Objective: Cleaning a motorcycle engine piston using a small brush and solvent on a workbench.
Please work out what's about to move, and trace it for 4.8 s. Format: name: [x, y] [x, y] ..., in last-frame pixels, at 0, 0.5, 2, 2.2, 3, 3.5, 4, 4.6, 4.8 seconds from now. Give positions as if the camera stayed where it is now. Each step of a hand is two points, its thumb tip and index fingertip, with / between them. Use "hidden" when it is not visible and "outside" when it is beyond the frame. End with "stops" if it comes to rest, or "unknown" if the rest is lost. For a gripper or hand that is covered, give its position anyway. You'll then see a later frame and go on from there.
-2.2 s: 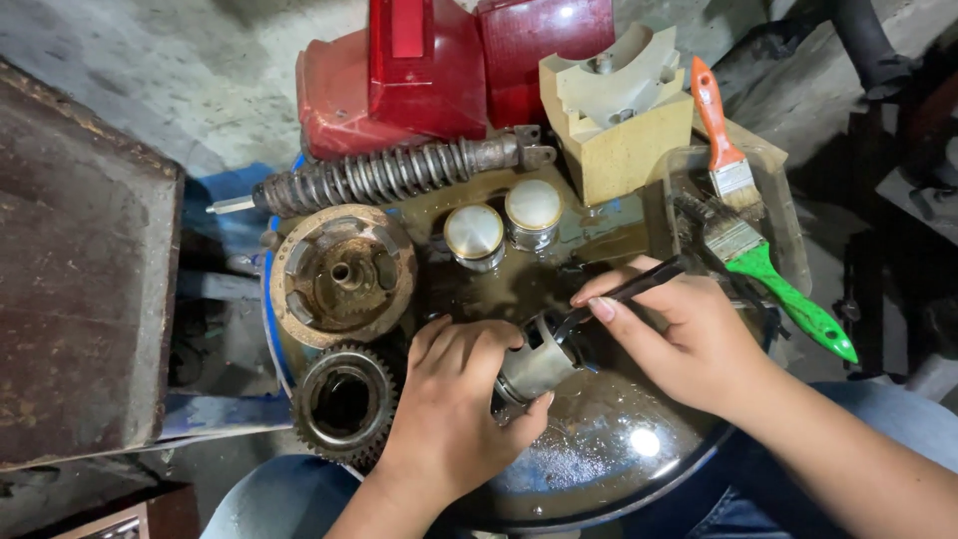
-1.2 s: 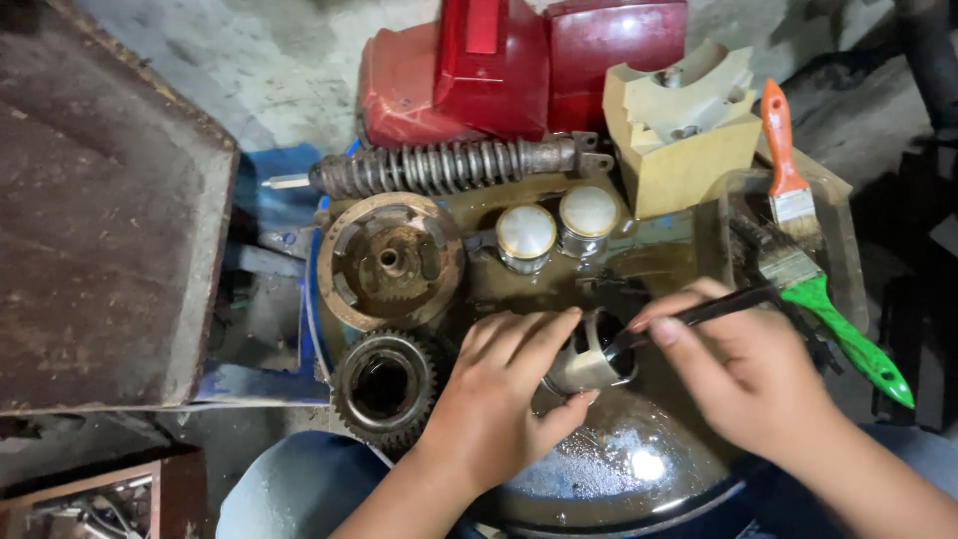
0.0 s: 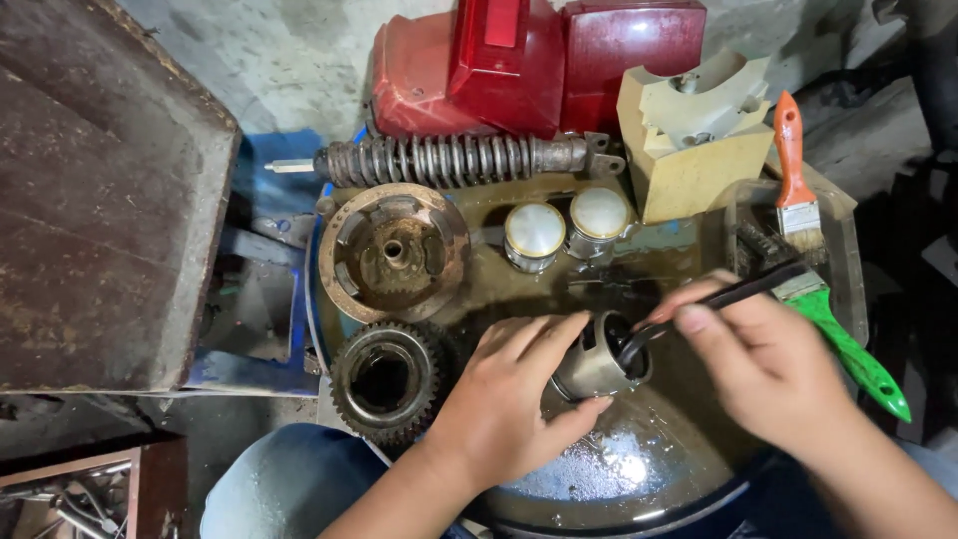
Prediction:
small black cleaning brush: [708, 304] [690, 313] [712, 371] [706, 375] [695, 344] [701, 338] [684, 343] [711, 322] [708, 326]
left hand: [604, 401]/[584, 316] [605, 401]/[586, 315] [582, 404]/[578, 317] [582, 407]/[580, 324] [585, 409]/[580, 324] [588, 406]/[579, 321] [592, 412]/[584, 326] [585, 400]/[572, 311] [588, 400]/[564, 313]
right hand: [684, 313]/[654, 316] [657, 332]/[634, 331] [761, 427]/[661, 356] [734, 376]/[666, 357] [646, 367]/[659, 344] [652, 356]/[671, 344] [626, 361]/[640, 346] [669, 328]/[717, 329] [663, 335]/[695, 331]

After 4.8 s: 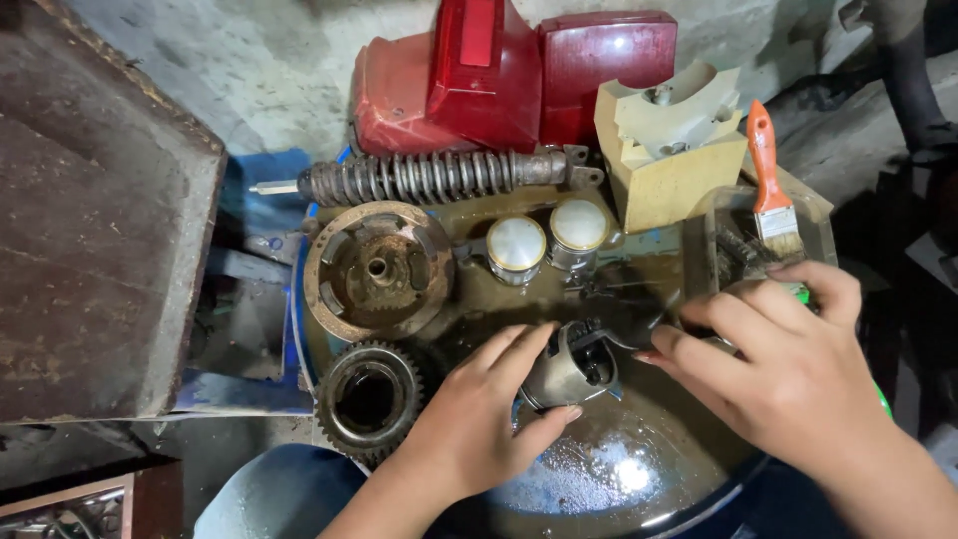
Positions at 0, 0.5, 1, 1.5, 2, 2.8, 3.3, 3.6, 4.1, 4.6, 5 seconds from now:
silver piston with skirt ports: [567, 368] [574, 378] [572, 375] [579, 375] [579, 384] [583, 380] [578, 374] [577, 374] [575, 372] [577, 379] [581, 380]
small black cleaning brush: [686, 335] [682, 346] [689, 336] [682, 337] [666, 352] [679, 343] [692, 332] [690, 340] [693, 330] [662, 354] [662, 358]
left hand: [572, 412]/[548, 325] [576, 421]/[563, 334] [576, 416]/[561, 330] [581, 418]/[564, 332] [581, 424]/[570, 340] [583, 419]/[573, 337] [582, 419]/[565, 329] [580, 420]/[565, 328] [578, 417]/[561, 325] [581, 424]/[568, 331] [582, 422]/[569, 334]
right hand: [642, 345]/[672, 341] [656, 351]/[648, 356] [655, 346]/[685, 339] [629, 377]/[650, 356] [614, 378]/[622, 364] [623, 370]/[635, 355] [649, 345]/[682, 342] [632, 361]/[654, 350] [655, 344]/[682, 337] [623, 367]/[632, 366] [628, 362]/[626, 369]

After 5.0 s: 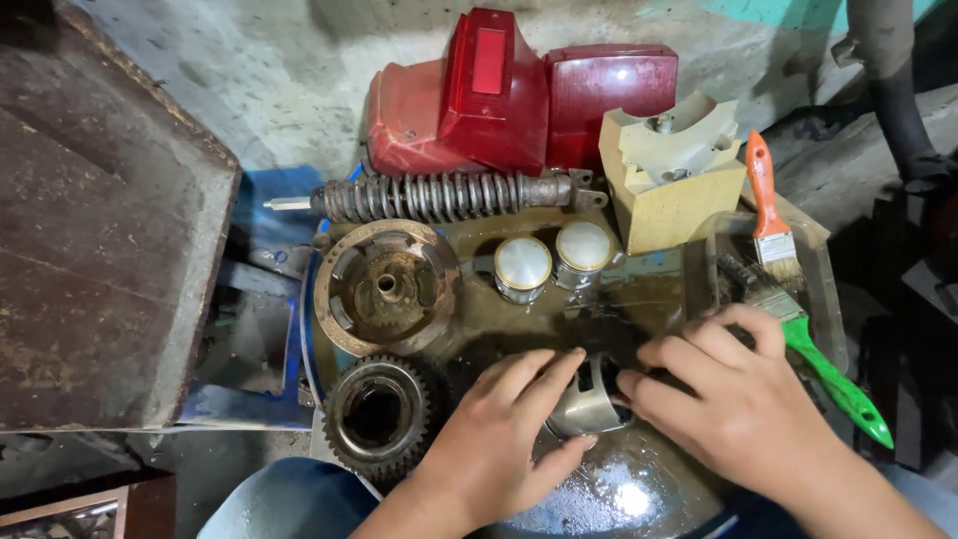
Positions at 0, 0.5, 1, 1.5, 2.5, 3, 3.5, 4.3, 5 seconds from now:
silver piston with skirt ports: [587, 398] [585, 397] [581, 395] [586, 405] [565, 396] [570, 398] [571, 401] [563, 398] [566, 389]
small black cleaning brush: [666, 377] [693, 361] [697, 361] [676, 391] [732, 327] [724, 345] [743, 354] [730, 355] [681, 400]
left hand: [587, 440]/[575, 353] [588, 443]/[575, 349] [584, 441]/[566, 348] [595, 449]/[584, 356] [582, 437]/[559, 354] [568, 428]/[548, 367] [568, 428]/[544, 370] [531, 412]/[545, 394] [566, 413]/[569, 361]
right hand: [633, 381]/[631, 388] [645, 378]/[658, 368] [646, 378]/[666, 370] [654, 380]/[636, 392] [715, 348]/[725, 329] [725, 350]/[716, 352] [755, 352]/[745, 344] [722, 367]/[734, 357] [631, 408]/[641, 389]

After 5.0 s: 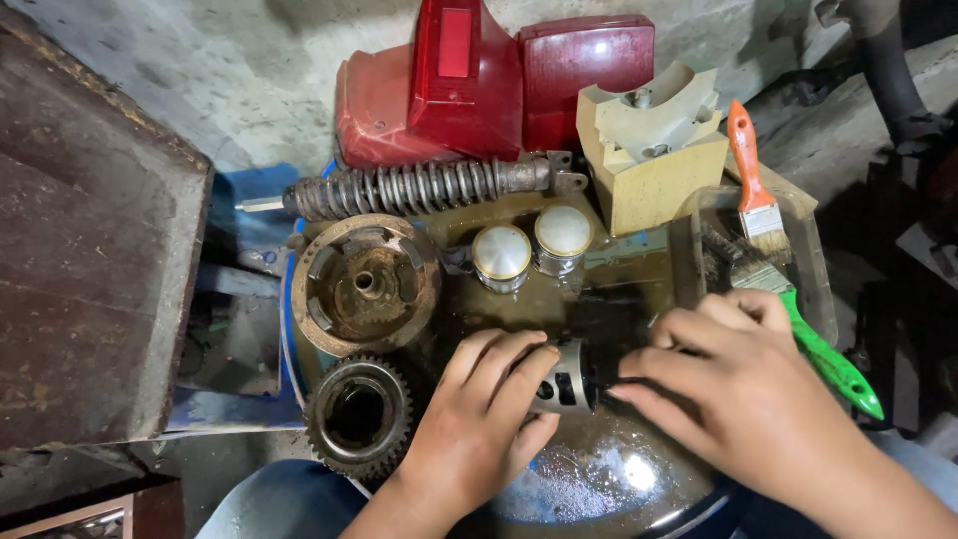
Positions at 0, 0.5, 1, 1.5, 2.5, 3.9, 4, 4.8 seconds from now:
silver piston with skirt ports: [551, 379] [567, 396] stops
small black cleaning brush: [666, 385] [655, 370] [678, 355] [673, 360] [670, 368] [681, 346] [678, 354] [672, 357]
left hand: [552, 403]/[552, 351] [574, 431]/[569, 363] [575, 438]/[557, 350] [576, 438]/[551, 347] [569, 447]/[555, 347] [576, 433]/[555, 344] stops
right hand: [616, 395]/[626, 375] [604, 390]/[614, 380] [625, 371]/[641, 360] [626, 379]/[636, 366] [631, 355]/[648, 380] [664, 347]/[644, 358] [661, 359]/[638, 361] [646, 358]/[633, 369]

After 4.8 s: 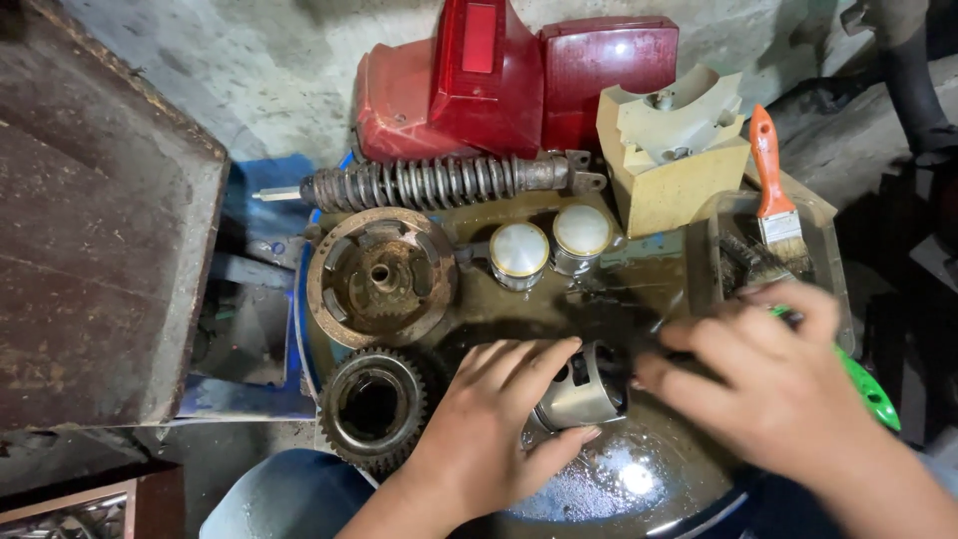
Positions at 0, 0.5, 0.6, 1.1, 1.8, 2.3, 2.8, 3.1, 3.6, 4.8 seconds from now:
small black cleaning brush: [690, 359] [666, 377] [670, 370] [696, 347] [667, 372] [700, 355] [700, 354] [696, 354] [703, 344] [698, 358]
right hand: [663, 359]/[650, 370] [645, 369]/[628, 384] [650, 365]/[631, 377] [660, 360]/[658, 358] [658, 368]/[632, 380] [665, 361]/[657, 362] [650, 368]/[661, 363] [651, 371]/[656, 361] [654, 363]/[668, 355] [637, 370]/[657, 360]

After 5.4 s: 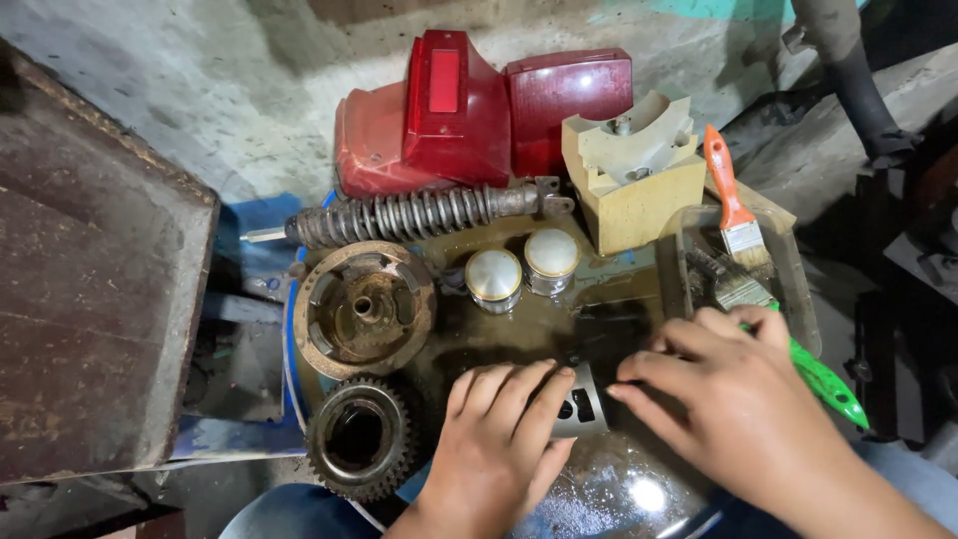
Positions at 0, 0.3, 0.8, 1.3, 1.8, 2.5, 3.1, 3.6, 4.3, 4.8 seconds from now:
small black cleaning brush: [659, 386] [677, 369] [668, 364] [662, 365] [659, 366] [638, 374] [654, 367] [650, 366] [645, 368] [638, 373]
right hand: [616, 396]/[624, 383] [633, 375]/[644, 364] [626, 370]/[637, 356] [619, 375]/[628, 359] [612, 382]/[621, 356] [594, 386]/[599, 368] [608, 377]/[620, 355] [602, 383]/[614, 361] [603, 382]/[613, 368] [599, 388]/[608, 373]

